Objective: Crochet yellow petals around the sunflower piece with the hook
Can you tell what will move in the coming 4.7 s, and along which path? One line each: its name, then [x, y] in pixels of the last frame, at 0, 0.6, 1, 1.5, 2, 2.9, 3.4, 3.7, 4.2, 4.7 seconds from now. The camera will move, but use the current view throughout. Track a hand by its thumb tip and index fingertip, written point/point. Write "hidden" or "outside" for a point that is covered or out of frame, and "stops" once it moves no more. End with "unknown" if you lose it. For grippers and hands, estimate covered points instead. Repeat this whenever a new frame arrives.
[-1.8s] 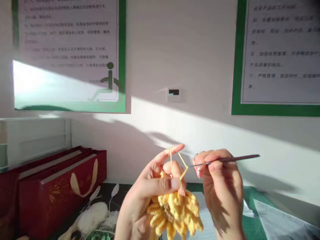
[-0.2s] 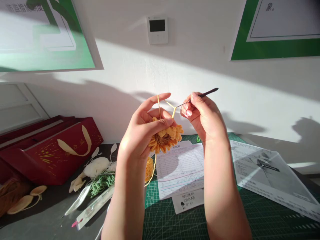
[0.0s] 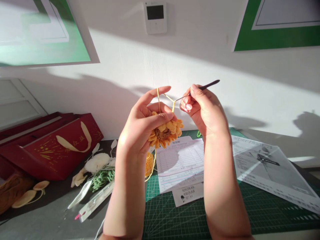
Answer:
yellow crocheted sunflower: [165, 130] [166, 132] [164, 131] [161, 129] [148, 132] [140, 132] [137, 133] [137, 134] [134, 133] [138, 135]
dark-handled crochet hook: [198, 90] [200, 90] [199, 87] [199, 80] [198, 80] [237, 83] [202, 97] [206, 104] [198, 93] [202, 81]
left hand: [176, 113]/[171, 89] [181, 114]/[173, 90] [180, 105]/[172, 87] [172, 95]/[153, 67] [160, 91]/[135, 66] [154, 88]/[124, 66] [148, 80]/[122, 69] [142, 72]/[122, 70] [144, 75]/[115, 64] [151, 84]/[125, 66]
right hand: [199, 77]/[189, 97] [198, 76]/[190, 96] [193, 78]/[190, 96] [192, 68]/[187, 92] [191, 70]/[181, 91] [185, 85]/[185, 94] [166, 96]/[169, 99] [167, 100]/[172, 103] [174, 88]/[174, 105] [177, 85]/[173, 89]

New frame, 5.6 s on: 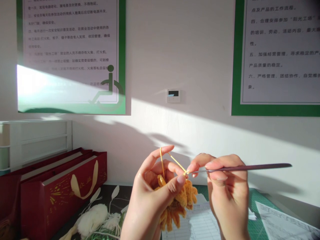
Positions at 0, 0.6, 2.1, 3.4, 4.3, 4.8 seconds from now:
yellow crocheted sunflower: [178, 203] [177, 203] [173, 203] [170, 196] [169, 196] [172, 200]
dark-handled crochet hook: [237, 168] [241, 192] [219, 164] [231, 169] [218, 162] [205, 206]
left hand: [191, 173]/[173, 148] [186, 167]/[170, 148] [184, 174]/[175, 147] [184, 168]/[171, 152] [181, 165]/[170, 150] [187, 171]/[173, 150]
right hand: [214, 168]/[211, 170] [202, 182]/[204, 180] [209, 163]/[204, 168] [207, 168]/[206, 169] [208, 160]/[201, 169] [188, 175]/[186, 175]

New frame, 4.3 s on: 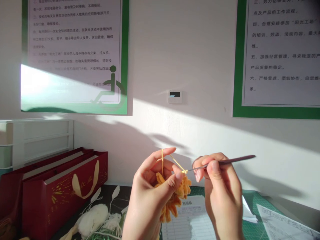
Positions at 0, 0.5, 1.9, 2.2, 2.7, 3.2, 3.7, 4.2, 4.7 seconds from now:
yellow crocheted sunflower: [172, 197] [175, 201] [173, 196] [175, 198] [172, 197] [172, 194] [171, 193] [174, 204] [175, 204]
dark-handled crochet hook: [221, 163] [208, 207] [232, 169] [243, 204] [200, 202] [198, 162] [206, 168] [208, 209] [213, 166]
left hand: [184, 166]/[173, 151] [190, 172]/[175, 151] [185, 169]/[178, 159] [187, 172]/[180, 159] [186, 166]/[174, 152] [185, 169]/[175, 157] [182, 165]/[170, 151] [194, 178]/[180, 154] [190, 181]/[181, 161]
right hand: [210, 162]/[204, 170] [191, 176]/[189, 176] [210, 167]/[207, 169] [202, 183]/[201, 184] [184, 176]/[181, 178] [196, 158]/[192, 169] [192, 163]/[190, 171] [188, 181]/[187, 183] [212, 163]/[204, 174]

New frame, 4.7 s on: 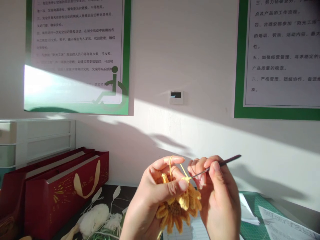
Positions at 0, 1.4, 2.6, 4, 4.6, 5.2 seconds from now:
yellow crocheted sunflower: [178, 204] [175, 201] [174, 199] [175, 197] stops
dark-handled crochet hook: [215, 167] [219, 205] [202, 210] [229, 168] [240, 186] [243, 184]
left hand: [192, 181]/[183, 161] [191, 178]/[177, 156] [192, 172]/[177, 152] [190, 174]/[180, 160] stops
right hand: [214, 164]/[206, 174] [187, 181]/[190, 182] [185, 180]/[182, 183] [210, 168]/[206, 170] [205, 177]/[203, 178] [206, 176]/[206, 178]

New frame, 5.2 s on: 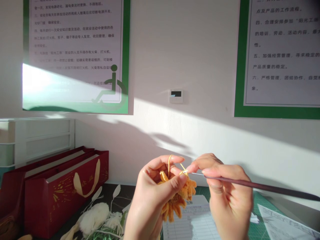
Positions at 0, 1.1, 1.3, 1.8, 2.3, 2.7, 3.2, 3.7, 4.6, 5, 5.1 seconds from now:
yellow crocheted sunflower: [177, 196] [173, 192] [175, 196] [174, 193] [176, 200] [177, 196] [176, 196] [176, 196] [171, 192] [175, 198] [176, 195]
dark-handled crochet hook: [245, 183] [229, 198] [222, 165] [221, 187] [232, 175] [212, 163] [223, 162] [237, 175] [207, 207] [216, 164] [205, 163]
left hand: [191, 173]/[181, 161] [189, 170]/[175, 153] [191, 174]/[179, 157] [188, 169]/[177, 154] [187, 178]/[182, 157] [195, 179]/[184, 161] [190, 176]/[183, 162] [192, 176]/[183, 163] [190, 173]/[176, 153] [193, 179]/[183, 161] [192, 177]/[182, 162]
right hand: [207, 175]/[207, 177] [197, 180]/[195, 177] [210, 164]/[204, 170] [189, 171]/[191, 174] [215, 172]/[210, 173] [198, 165]/[194, 168] [208, 166]/[205, 168] [206, 173]/[204, 175] [187, 184]/[183, 182] [208, 161]/[203, 172] [199, 161]/[199, 172]

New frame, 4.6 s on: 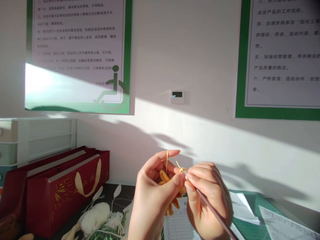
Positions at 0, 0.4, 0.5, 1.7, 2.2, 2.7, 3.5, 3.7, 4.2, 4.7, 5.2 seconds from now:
yellow crocheted sunflower: [173, 192] [178, 197] [178, 195] [179, 194] [178, 195] [179, 196] [179, 199] [179, 197] [179, 197] [177, 195] [174, 191]
dark-handled crochet hook: [210, 207] [218, 164] [207, 164] [211, 162] [216, 161] [238, 174] [237, 171] [243, 178] [247, 189] [242, 203] [207, 211]
left hand: [193, 173]/[177, 153] [195, 179]/[185, 161] [194, 177]/[185, 162] [196, 179]/[186, 162] [195, 178]/[185, 164] [196, 180]/[187, 165] [196, 181]/[186, 167] [199, 181]/[186, 166] [196, 177]/[186, 166] [193, 175]/[183, 163] [195, 172]/[180, 155]
right hand: [189, 184]/[186, 182] [210, 162]/[206, 172] [201, 161]/[201, 172] [197, 163]/[193, 168] [206, 165]/[202, 166] [212, 176]/[209, 178] [214, 175]/[210, 175] [211, 177]/[209, 179] [205, 182]/[203, 181] [198, 185]/[198, 182] [192, 178]/[192, 177]

